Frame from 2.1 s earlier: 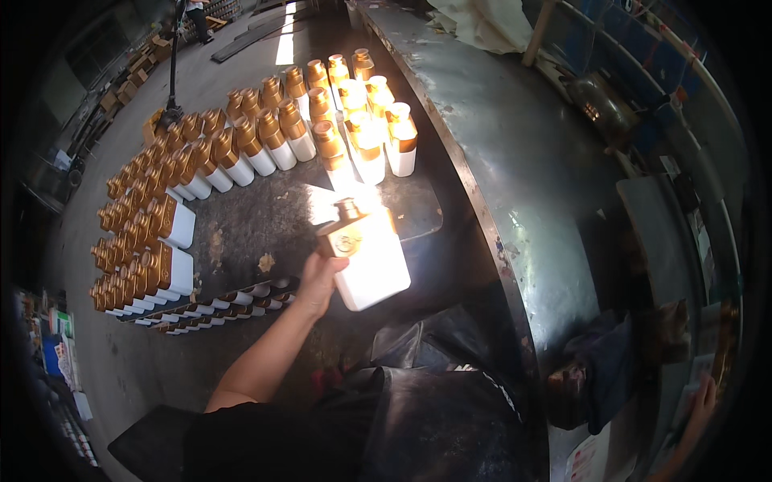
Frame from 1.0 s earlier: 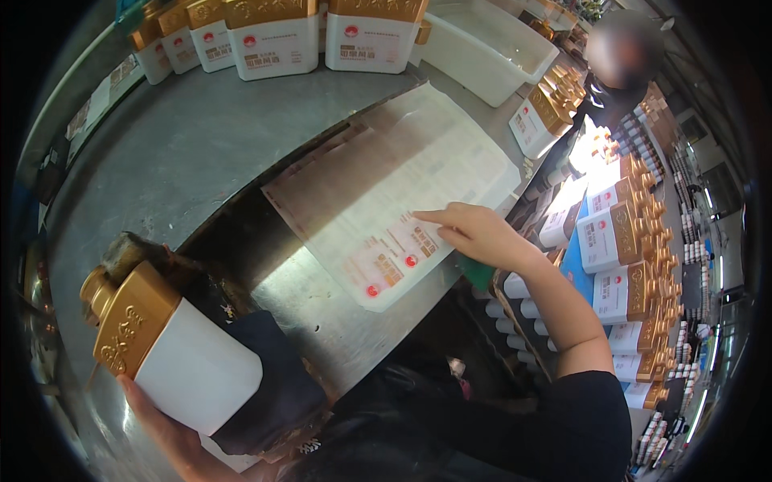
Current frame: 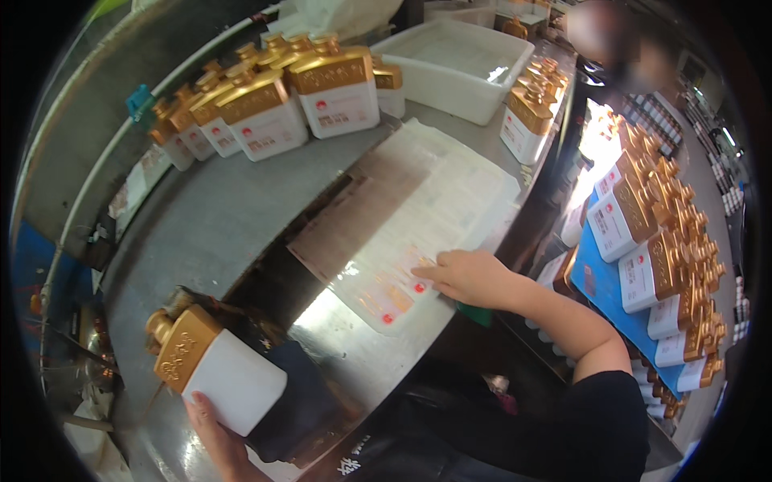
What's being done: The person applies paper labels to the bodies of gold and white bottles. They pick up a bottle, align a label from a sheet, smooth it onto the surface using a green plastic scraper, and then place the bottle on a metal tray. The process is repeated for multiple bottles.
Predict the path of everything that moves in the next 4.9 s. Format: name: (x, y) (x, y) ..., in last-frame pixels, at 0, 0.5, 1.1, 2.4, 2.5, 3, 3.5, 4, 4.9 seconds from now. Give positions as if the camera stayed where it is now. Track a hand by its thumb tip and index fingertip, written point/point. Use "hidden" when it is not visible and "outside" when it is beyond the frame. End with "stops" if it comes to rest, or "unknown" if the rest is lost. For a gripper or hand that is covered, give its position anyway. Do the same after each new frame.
green plastic scraper: (475, 315) (464, 318) hidden hidden hidden (492, 240) (455, 211) (471, 157) (466, 174)
translucent cover sheet: (408, 223) (409, 217) (412, 221) (396, 233) (396, 233) (410, 211) (428, 158) (461, 151) (454, 169)
left hand: (189, 390)/(193, 369) (198, 388)/(194, 365) (187, 387)/(193, 365) (188, 398)/(200, 382) (189, 398)/(200, 382) (191, 394)/(201, 377) (191, 401)/(201, 386) (198, 389)/(198, 367) (193, 397)/(202, 382)
right hand: (438, 288)/(417, 272) (425, 297)/(409, 287) (402, 342)/(395, 322) (404, 335)/(405, 326) (404, 334)/(405, 327) (466, 197)/(473, 196) (415, 193)/(428, 153) (451, 134)/(459, 134) (441, 153)/(452, 155)

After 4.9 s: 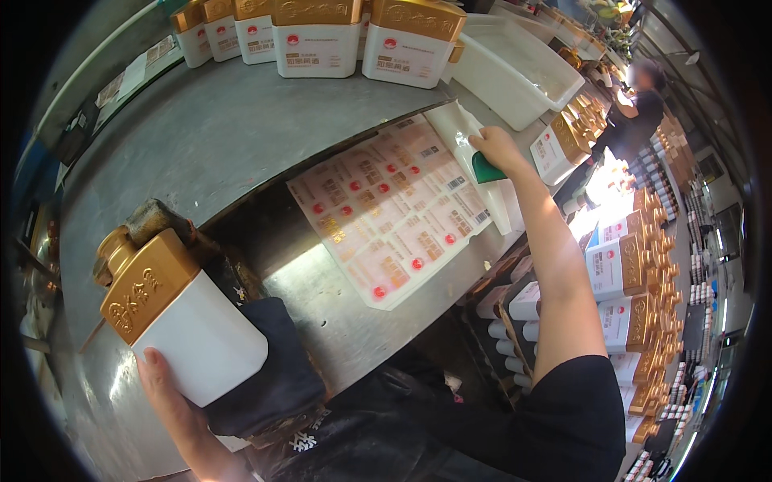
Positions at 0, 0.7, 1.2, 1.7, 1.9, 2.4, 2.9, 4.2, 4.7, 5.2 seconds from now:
gold and white bottle: (183, 316) (184, 318) (183, 318) (182, 312) (176, 361) (183, 319) (180, 330) (174, 327) (155, 343) (164, 337)
green plastic scraper: (486, 169) (490, 167) (584, 142) (616, 240) (450, 158) (530, 123) (480, 156) (272, 402) (272, 370) (278, 363)
translucent cover sheet: (476, 159) (478, 160) (555, 111) (406, 154) (293, 250) hidden hidden hidden hidden hidden
back label with barcode: hidden hidden hidden hidden hidden hidden (450, 132) (198, 387) (192, 360) (190, 354)
left hand: (141, 346)/(152, 323) (143, 348)/(153, 321) (146, 338)/(152, 307) (155, 328)/(154, 290) (154, 335)/(147, 294) (144, 345)/(147, 314) (141, 347)/(148, 326) (240, 384)/(137, 326) (189, 373)/(119, 320) (174, 354)/(109, 307)
right hand: (471, 140)/(478, 145) (471, 139)/(482, 146) (577, 84)/(576, 82) (549, 149)/(503, 138) (369, 69)/(351, 80) (504, 89)/(496, 88) (456, 136)/(480, 129) (195, 362)/(196, 348) (201, 317)/(197, 247) (214, 321)/(201, 218)

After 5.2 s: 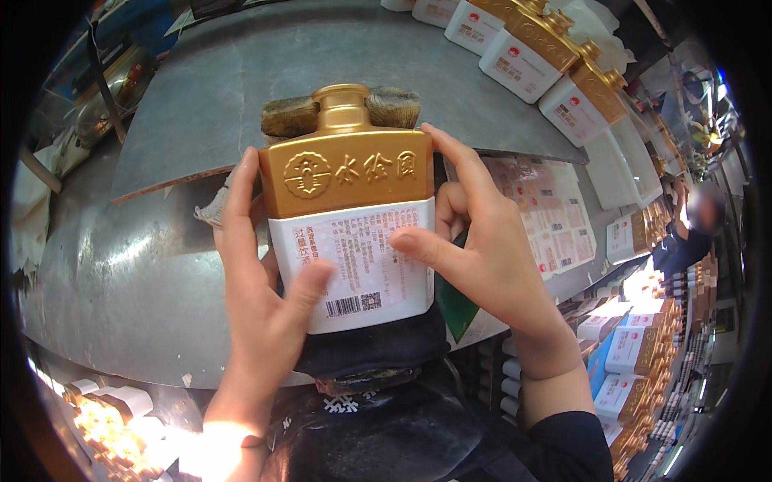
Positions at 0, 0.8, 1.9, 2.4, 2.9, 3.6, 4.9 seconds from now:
green plastic scraper: (456, 304) (454, 304) (460, 304) (456, 303) (434, 229) (338, 380) (472, 144)
left hand: (334, 253)/(246, 158) (333, 248)/(252, 158) (347, 292)/(255, 163) (349, 292)/(259, 168) (356, 305)/(261, 183) (226, 279)/(235, 231) (332, 339)/(255, 269)
right hand: (399, 239)/(433, 139) (399, 249)/(434, 138) (402, 257)/(434, 136) (404, 251)/(434, 135) (456, 209)/(442, 161) (396, 316)/(367, 316) (353, 79)/(330, 73)

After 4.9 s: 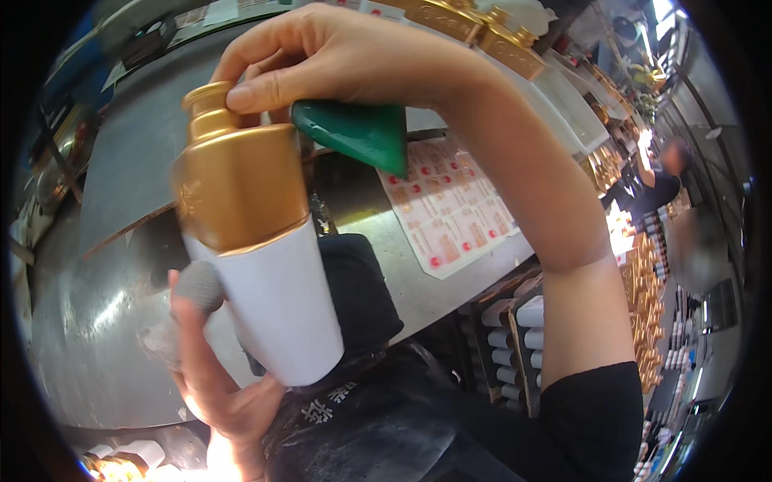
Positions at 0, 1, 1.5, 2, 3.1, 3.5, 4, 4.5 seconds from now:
gold and white bottle: (259, 241) (246, 252) (262, 232) (272, 228) stops
green plastic scraper: (358, 133) (470, 164) (488, 191) (420, 323) (378, 306) (390, 301) (380, 322) (376, 318)
front label with red logo: hidden hidden (457, 165) (291, 272) (287, 266) (284, 264) stops
left hand: (287, 340)/(197, 283) (215, 314)/(143, 268) (269, 322)/(258, 287) (289, 350)/(185, 229) (252, 287)/(256, 236) stops
right hand: (238, 109)/(228, 105) (442, 150)/(437, 134) (478, 157)/(477, 151) (344, 239)/(352, 235) (323, 264)/(343, 167) (343, 227)/(346, 173) (384, 308)/(396, 295) (378, 303)/(392, 292)

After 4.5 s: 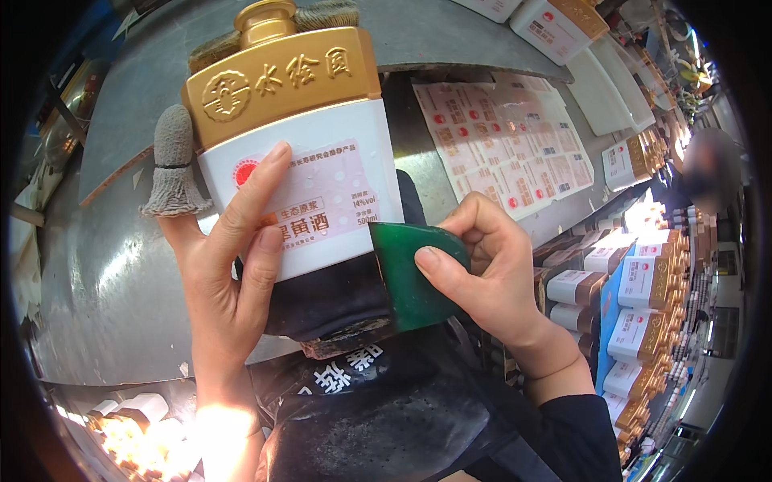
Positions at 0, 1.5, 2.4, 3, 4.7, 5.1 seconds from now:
gold and white bottle: (293, 147) (291, 143) (294, 143) (296, 151) (254, 34) (259, 178)
green plastic scraper: (417, 275) (415, 271) (418, 268) (435, 252) hidden hidden
front label with red logo: (304, 194) (302, 193) (306, 194) (322, 200) hidden (247, 231)
left hand: (268, 226)/(277, 162) (267, 232)/(301, 167) (274, 223)/(285, 154) (285, 233)/(194, 137) (138, 259)/(156, 212) (144, 236)/(158, 194)
right hand: (422, 256)/(440, 244) (419, 257)/(436, 243) (424, 253)/(441, 239) (372, 204)/(429, 192) (249, 318)/(229, 273) (424, 308)/(409, 280)

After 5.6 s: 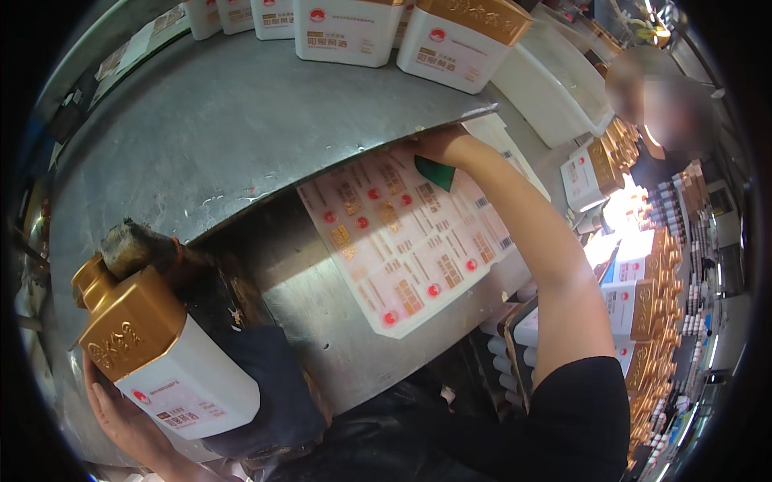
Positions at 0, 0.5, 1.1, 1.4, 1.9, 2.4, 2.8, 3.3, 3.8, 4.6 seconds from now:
gold and white bottle: (166, 355) (173, 354) (132, 383) (132, 383) (153, 362) (145, 362) (138, 364) (136, 362) (138, 363) (158, 355)
green plastic scraper: (435, 172) (439, 229) outside (190, 424) (199, 344) (200, 342) (179, 301) (185, 255) (200, 268) (354, 276)
thin gold decal strip: hidden (394, 193) (157, 452) (97, 350) (110, 288) (110, 289) (108, 291) (109, 285) stops
left hand: (92, 384)/(86, 348) (92, 393)/(81, 357) (129, 443)/(158, 423) (105, 362)/(103, 350) (88, 291)/(92, 278) (108, 298)/(109, 267) (112, 297)/(111, 263) (114, 296)/(110, 261) (70, 330)/(70, 287) (72, 343)/(89, 304)
right hand: (397, 149)/(396, 130) (399, 182)/(399, 180) (177, 449)/(175, 427) (105, 349)/(120, 331) (127, 281)/(143, 272) (128, 279)/(145, 268) (117, 282)/(118, 247) (117, 284)/(120, 249) (94, 234)/(108, 212) (222, 181)/(233, 190)

